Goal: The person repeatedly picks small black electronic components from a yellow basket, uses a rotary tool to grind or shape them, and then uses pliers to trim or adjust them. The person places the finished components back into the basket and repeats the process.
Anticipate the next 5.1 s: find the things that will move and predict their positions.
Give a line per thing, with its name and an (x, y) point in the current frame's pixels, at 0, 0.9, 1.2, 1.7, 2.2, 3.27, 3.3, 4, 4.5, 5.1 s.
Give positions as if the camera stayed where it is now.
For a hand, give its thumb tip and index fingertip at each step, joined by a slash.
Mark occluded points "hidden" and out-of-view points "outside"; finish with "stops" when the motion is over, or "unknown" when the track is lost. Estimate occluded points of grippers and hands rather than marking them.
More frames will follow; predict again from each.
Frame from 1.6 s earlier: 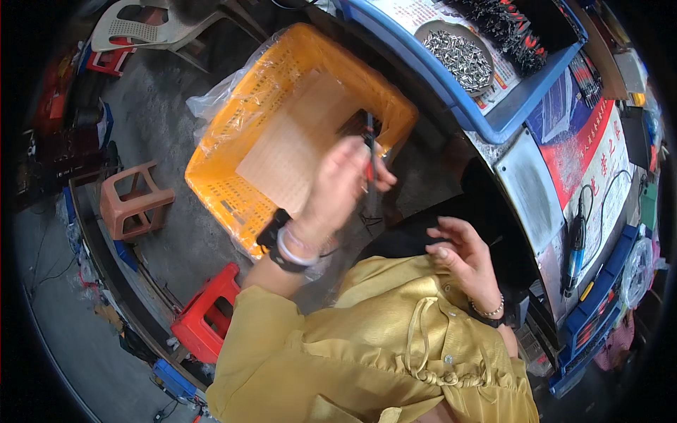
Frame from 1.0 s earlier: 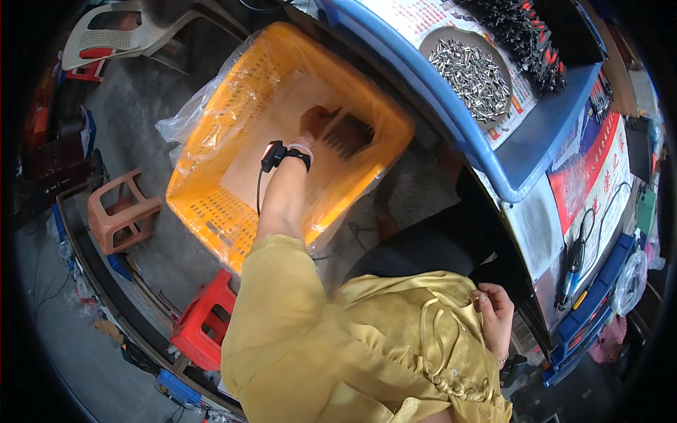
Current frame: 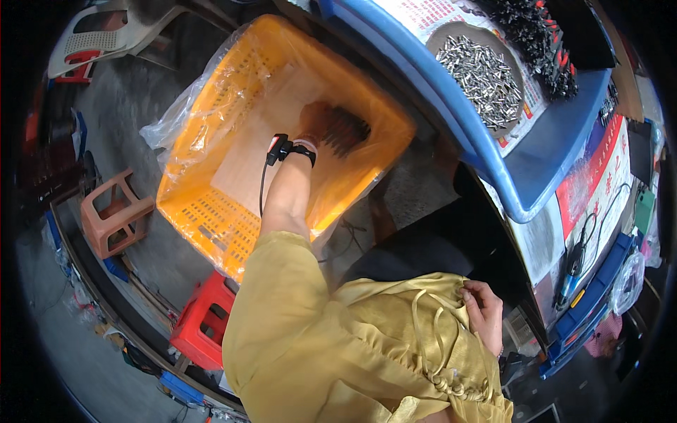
black and red drafting compass: hidden hidden hidden hidden hidden hidden hidden (606, 196) (504, 309) (508, 296)
blue and black corded electric screwdriver: (571, 275) (571, 275) (571, 275) (567, 271) (573, 342) (569, 351) (569, 349) (559, 334) (541, 333) (539, 315)
left hand: (330, 110)/(327, 110) (326, 107)/(319, 108) (317, 107)/(314, 107) (395, 263)/(412, 254) unknown
right hand: (467, 293)/(468, 284) (471, 299)/(473, 290) (494, 297)/(496, 288) (557, 273)/(580, 265) (571, 346)/(582, 322) (564, 360)/(573, 337) (564, 359)/(573, 336) (549, 344)/(559, 323) (528, 336)/(539, 320) (527, 318)/(537, 301)

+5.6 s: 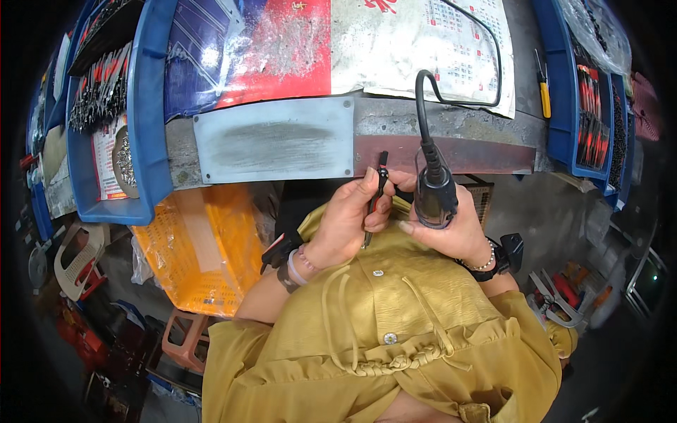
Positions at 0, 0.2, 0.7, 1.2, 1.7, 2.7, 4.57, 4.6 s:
black and red drafting compass: (374, 197) (377, 194) (388, 179) (390, 177) (390, 176) (393, 183) stops
blue and black corded electric screwdriver: (435, 201) (434, 207) (497, 271) (444, 265) (450, 242) (439, 262) (462, 243) (462, 243)
left hand: (368, 168)/(389, 191) (371, 169)/(392, 193) (393, 188)/(407, 190) (394, 184)/(409, 193) (396, 188)/(401, 204) (396, 194)/(403, 208) (396, 193)/(406, 199) (395, 192)/(406, 199)
right hand: (404, 228)/(402, 182) (403, 234)/(401, 190) (482, 336)/(561, 274) (415, 323)/(456, 268) (426, 304)/(467, 202) (386, 298)/(433, 257) (421, 291)/(463, 227) (421, 289)/(462, 224)

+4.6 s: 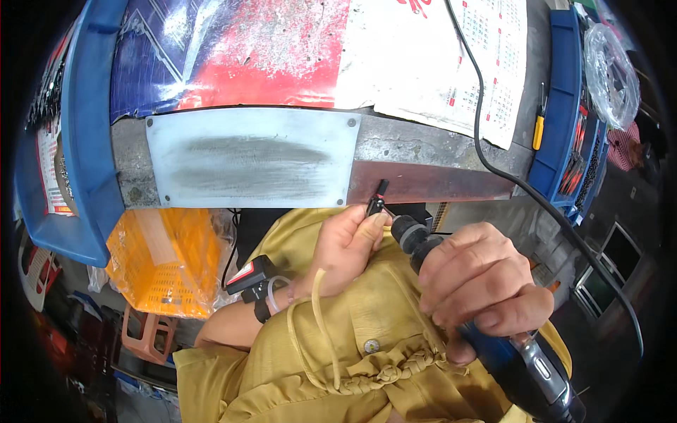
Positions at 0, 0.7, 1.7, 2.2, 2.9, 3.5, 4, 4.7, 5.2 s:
black and red drafting compass: (376, 204) (368, 207) (350, 197) (331, 197) (310, 189) (304, 185) (294, 186) stops
blue and black corded electric screwdriver: (481, 323) (504, 129) (462, 118) stops
small yellow-handled screwdriver: (540, 126) (540, 126) (483, 194) (410, 261) (377, 227) (393, 240) (404, 259) (398, 239) (406, 261)
left hand: (383, 216)/(392, 222) (365, 218)/(387, 217) (351, 213)/(363, 186) (336, 215)/(336, 194) (309, 201)/(304, 186) (309, 195)/(302, 180) (303, 197)/(300, 187) stops
right hand: (440, 357)/(492, 318) (454, 146)/(503, 103) (513, 192)/(506, 160) (406, 262)/(407, 245) (383, 224)/(369, 212) (369, 237)/(360, 213) (385, 254)/(390, 228) (386, 236)/(371, 205) (386, 248)/(383, 221)

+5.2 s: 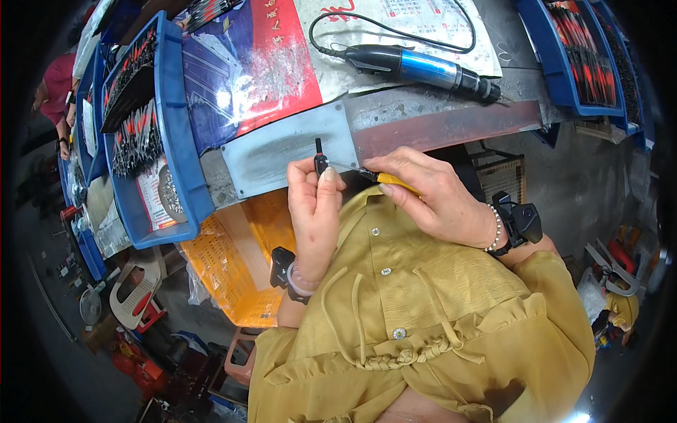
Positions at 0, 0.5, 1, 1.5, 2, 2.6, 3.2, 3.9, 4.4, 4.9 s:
black and red drafting compass: (320, 165) (334, 173) (332, 176) (333, 170) (362, 161) (375, 194) (368, 189) (365, 196) (364, 201) (362, 208)
small yellow-handled screwdriver: (385, 179) (384, 170) (395, 183) (412, 171) (519, 39) stops
left hand: (330, 171)/(324, 164) (337, 175)/(331, 171) (340, 179)/(330, 169) (341, 177)/(338, 169) (362, 172)/(372, 163) (372, 207)/(377, 197) (364, 198)/(368, 190) (360, 205)/(365, 198) (360, 210)/(362, 208) (361, 203)/(372, 191)
right hand: (391, 188)/(374, 163) (381, 176)/(377, 162) (380, 190)/(373, 174) (398, 183)/(384, 159) (475, 88)/(471, 81) (369, 225)/(385, 234) (363, 218)/(376, 227) (360, 224)/(375, 234) (361, 229)/(378, 237) (363, 223)/(377, 232)

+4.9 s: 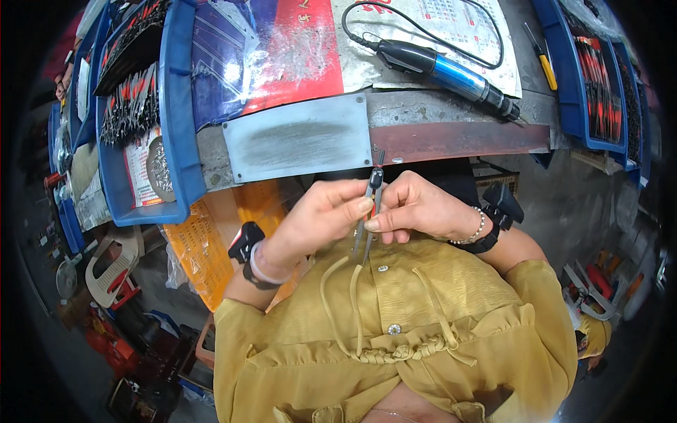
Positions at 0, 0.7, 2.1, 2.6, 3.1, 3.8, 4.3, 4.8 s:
black and red drafting compass: (370, 208) (351, 206) (341, 254) (329, 237) (311, 219) (304, 218) (218, 221) (246, 182)
left hand: (372, 203)/(381, 192) (357, 215)/(361, 206) (328, 224)/(359, 224) (309, 235)/(337, 218) (306, 223)/(309, 218) (307, 226)/(298, 211) (220, 216)/(219, 209) (246, 175)/(244, 178)
right hand: (370, 224)/(382, 234) (368, 181)/(357, 171) (342, 203)/(350, 213) (330, 184)/(326, 185) (334, 244)/(333, 239) (327, 249)/(328, 241) (338, 225)/(340, 219) (396, 206)/(401, 207)

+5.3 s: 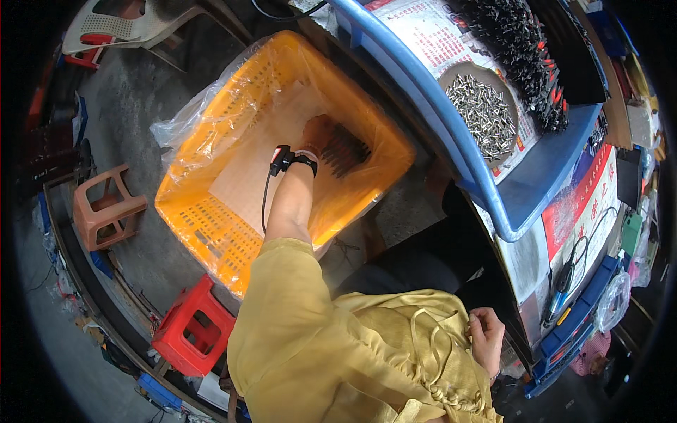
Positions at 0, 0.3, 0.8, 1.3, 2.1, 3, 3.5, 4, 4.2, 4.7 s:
black and red drafting compass: hidden hidden hidden hidden hidden (601, 195) (509, 316) (493, 317) stops
blue and black corded electric screwdriver: (560, 292) (560, 292) (560, 292) (560, 292) (560, 292) (558, 292) (567, 324) (539, 347) (526, 338) (520, 338)
left hand: (332, 122)/(329, 124) (330, 124)/(326, 125) (313, 122)/(311, 117) (404, 256)/(413, 246) (573, 122)/(581, 117) (599, 206)/(599, 194) (507, 326)/(507, 318) (509, 304)/(501, 314) stops
right hand: (473, 316)/(473, 316) (471, 318)/(472, 316) (471, 316)/(473, 312) (501, 307)/(502, 302) (531, 317)/(532, 316) (549, 297)/(566, 293) (553, 327)/(581, 316) (525, 349)/(540, 326) (511, 339)/(527, 317) (503, 341)/(519, 314)

